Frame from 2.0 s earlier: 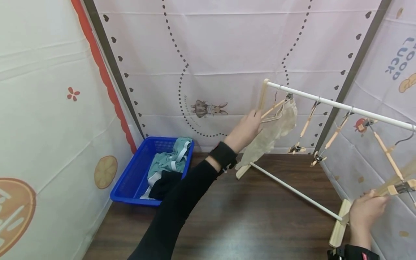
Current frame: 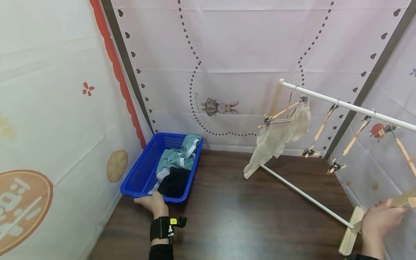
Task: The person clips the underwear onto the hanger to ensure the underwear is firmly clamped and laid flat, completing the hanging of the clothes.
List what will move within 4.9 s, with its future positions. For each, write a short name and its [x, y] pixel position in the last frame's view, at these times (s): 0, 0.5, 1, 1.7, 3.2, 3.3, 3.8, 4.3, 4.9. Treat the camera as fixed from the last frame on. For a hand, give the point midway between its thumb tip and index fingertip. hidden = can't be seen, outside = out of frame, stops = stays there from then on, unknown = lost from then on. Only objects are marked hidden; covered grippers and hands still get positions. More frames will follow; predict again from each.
black underwear: [175, 183] [175, 183] [175, 183] [170, 183] hidden [227, 202] [220, 196] [227, 198] [235, 217]
right hand: [382, 197] [384, 200] [279, 205] [167, 181] unknown

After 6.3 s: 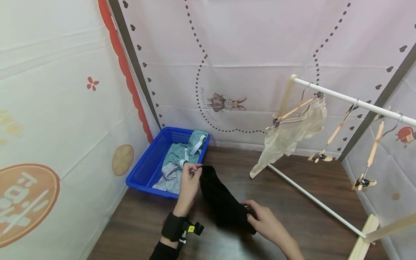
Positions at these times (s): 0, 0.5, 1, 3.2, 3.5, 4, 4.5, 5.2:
black underwear: [224, 201] [217, 198] [219, 185] [218, 197] stops
wooden clip hanger: [337, 131] [337, 131] [337, 131] [337, 131] [337, 131] [333, 126] [336, 125] [314, 146]
left hand: [191, 168] [186, 158] [203, 137] [275, 163] [318, 151] [311, 142] [310, 140] [288, 163]
right hand: [235, 208] [231, 224] [224, 215] outside [413, 201] [403, 206] [408, 203] [412, 202]

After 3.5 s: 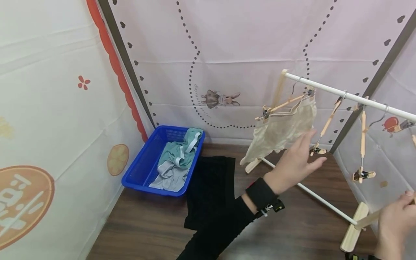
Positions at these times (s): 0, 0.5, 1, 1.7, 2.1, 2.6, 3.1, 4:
wooden clip hanger: [328, 123] [324, 119] [326, 117] [306, 138] [258, 172] [240, 177] [247, 183] [247, 183]
left hand: [310, 143] [303, 135] [302, 133] [281, 156] [241, 183] [226, 189] [239, 204] [217, 217]
right hand: [399, 188] [390, 193] [394, 190] [398, 188] [403, 188] [400, 188] [408, 189] [310, 219]

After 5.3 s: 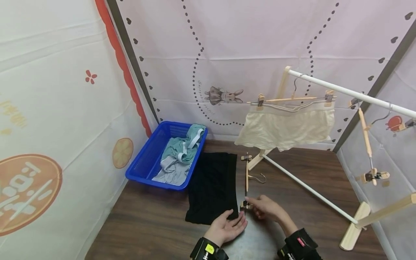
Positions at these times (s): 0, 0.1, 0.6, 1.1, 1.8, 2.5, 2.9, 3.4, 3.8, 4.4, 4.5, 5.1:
black underwear: [213, 186] [213, 186] [213, 186] [213, 186] [214, 186] [215, 178] [215, 178] [226, 192] [225, 193] [220, 190] stops
left hand: [226, 213] [225, 212] [224, 206] [225, 206] [226, 210] [225, 218] [224, 178] [225, 155] [225, 155] [227, 149] stops
right hand: [241, 202] [242, 202] [240, 202] [237, 204] [233, 208] [238, 202] [240, 165] [238, 162] [236, 156] [238, 157] stops

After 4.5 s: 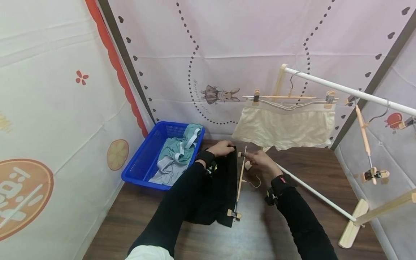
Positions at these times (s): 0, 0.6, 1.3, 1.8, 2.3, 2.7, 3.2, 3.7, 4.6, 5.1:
black underwear: [218, 191] [218, 191] [217, 191] [217, 191] [215, 176] [214, 185] [214, 185] [214, 185] [215, 182] [210, 173]
wooden clip hanger: [240, 182] [240, 181] [239, 181] [241, 184] [242, 186] [243, 187] [243, 187] [243, 187] [244, 181] [229, 173]
left hand: [226, 149] [227, 147] [231, 147] [227, 156] [225, 182] [223, 201] [230, 217] [227, 214] [231, 199] [213, 185]
right hand: [238, 156] [238, 154] [235, 154] [237, 157] [240, 166] [267, 183] [371, 220] [379, 198] stops

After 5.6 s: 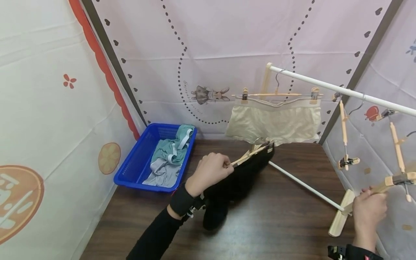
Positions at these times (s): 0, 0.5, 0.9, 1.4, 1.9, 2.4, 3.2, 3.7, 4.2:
black underwear: [234, 184] [269, 154] [285, 136] [287, 121] [282, 123] [283, 120] [280, 121] stops
wooden clip hanger: [246, 157] [281, 130] [296, 109] [298, 98] [290, 95] [286, 96] [283, 99] stops
left hand: [221, 167] [249, 139] [263, 118] [269, 105] [263, 105] [261, 108] [235, 111] [162, 170] [145, 191]
right hand: [362, 189] [363, 190] [362, 189] [361, 184] [361, 184] [360, 184] [360, 184] [357, 186] [305, 199]

